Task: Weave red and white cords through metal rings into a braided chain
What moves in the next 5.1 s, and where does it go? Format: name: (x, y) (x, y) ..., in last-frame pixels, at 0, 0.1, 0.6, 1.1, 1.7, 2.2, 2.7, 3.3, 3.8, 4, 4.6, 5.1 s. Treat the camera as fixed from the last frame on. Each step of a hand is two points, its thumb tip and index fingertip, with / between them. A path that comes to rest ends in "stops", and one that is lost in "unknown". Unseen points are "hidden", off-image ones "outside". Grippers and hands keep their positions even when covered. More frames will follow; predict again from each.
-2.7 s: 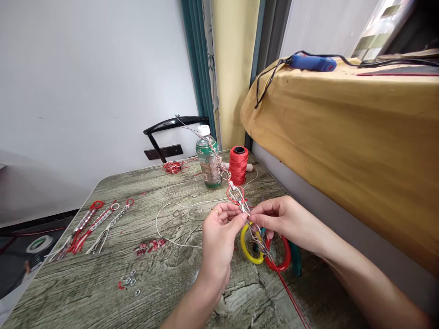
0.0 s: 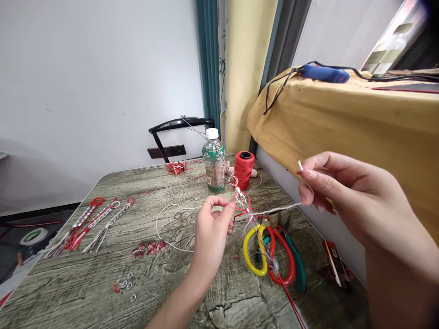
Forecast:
left hand: (236, 202)/(232, 207) (242, 207)/(239, 215) (250, 236)/(246, 233) (245, 228)/(235, 227) (236, 205)/(238, 202) (240, 205)/(236, 199) (238, 203)/(236, 204) (240, 225)/(238, 225) (236, 198)/(243, 198) (249, 205)/(251, 208) (247, 205)/(248, 209) (247, 205)/(248, 207)
right hand: (301, 171)/(299, 180) (297, 182)/(294, 187) (292, 189)/(290, 194) (252, 229)/(245, 235) (253, 198)/(250, 200) (254, 208)/(255, 212) (245, 208)/(238, 208) (266, 210)/(260, 216) (262, 220)/(263, 222) (267, 226)/(261, 231) (271, 217)/(266, 218) (250, 191)/(247, 191)

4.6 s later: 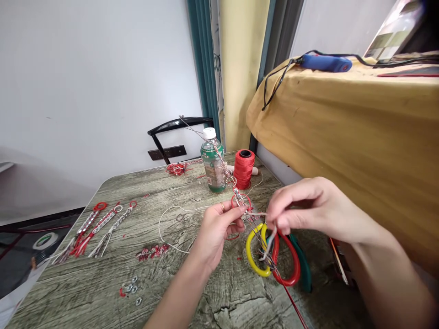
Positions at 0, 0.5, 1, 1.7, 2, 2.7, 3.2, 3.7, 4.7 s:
right hand: (272, 220)/(266, 221) (249, 192)/(247, 191) (276, 192)/(274, 188) unknown

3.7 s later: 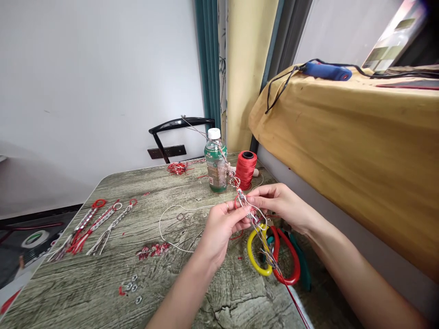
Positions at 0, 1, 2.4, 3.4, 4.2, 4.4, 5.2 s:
left hand: (253, 208)/(254, 208) (251, 207)/(252, 207) (252, 207)/(252, 207) (248, 202)/(249, 208) (251, 223)/(248, 217) (251, 216)/(249, 216) (243, 206)/(240, 204)
right hand: (250, 201)/(242, 202) (251, 210)/(251, 207) (248, 201)/(245, 193) (278, 179)/(276, 179) (258, 214)/(254, 212) (259, 213)/(258, 213) (261, 213)/(258, 213)

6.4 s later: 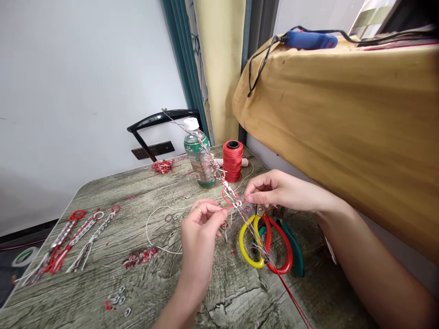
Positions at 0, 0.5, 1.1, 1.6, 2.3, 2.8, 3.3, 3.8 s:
left hand: (225, 209)/(224, 219) (208, 200)/(209, 203) (231, 199)/(225, 192) (231, 199)/(230, 201) (232, 212)/(231, 213) (230, 199)/(228, 199) (227, 201)/(226, 204) (218, 204)/(214, 209)
right hand: (249, 201)/(252, 207) (252, 182)/(253, 189) (233, 200)/(228, 197) (243, 203)/(246, 206) (258, 207)/(252, 208) (239, 196)/(230, 196) (244, 192)/(242, 195) (248, 185)/(248, 188)

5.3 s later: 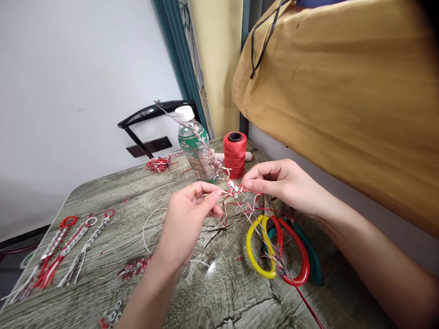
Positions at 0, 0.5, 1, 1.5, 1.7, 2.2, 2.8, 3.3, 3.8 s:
left hand: (223, 190)/(224, 193) (215, 198)/(215, 196) (238, 193)/(237, 201) (243, 199)/(236, 198) (239, 207)/(231, 201) (234, 213)/(229, 216) (233, 217)/(231, 221) (228, 205)/(228, 204) (240, 200)/(237, 202)
right hand: (245, 185)/(245, 191) (251, 191)/(254, 201) (245, 210)/(252, 218) (250, 202)/(252, 208) (248, 199)/(237, 199) (248, 192)/(251, 199) (247, 192)/(248, 195) (248, 187)/(233, 186) (246, 196)/(248, 203)

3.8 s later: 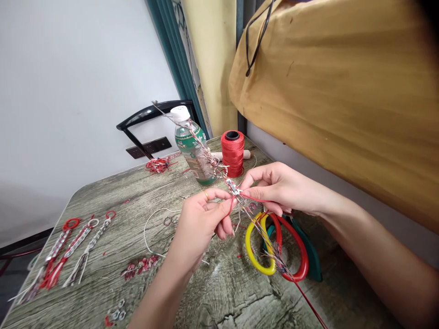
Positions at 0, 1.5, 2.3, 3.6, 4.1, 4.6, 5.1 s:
left hand: (237, 198)/(234, 201) (223, 208)/(224, 214) (232, 203)/(226, 191) (225, 201)/(228, 206) (224, 201)/(227, 204) (236, 205)/(237, 206) (236, 204)/(238, 203)
right hand: (242, 194)/(245, 201) (242, 180)/(243, 182) (246, 199)/(236, 186) (246, 195)/(251, 200) (248, 197)/(254, 202) (245, 211)/(256, 215) (248, 205)/(240, 205)

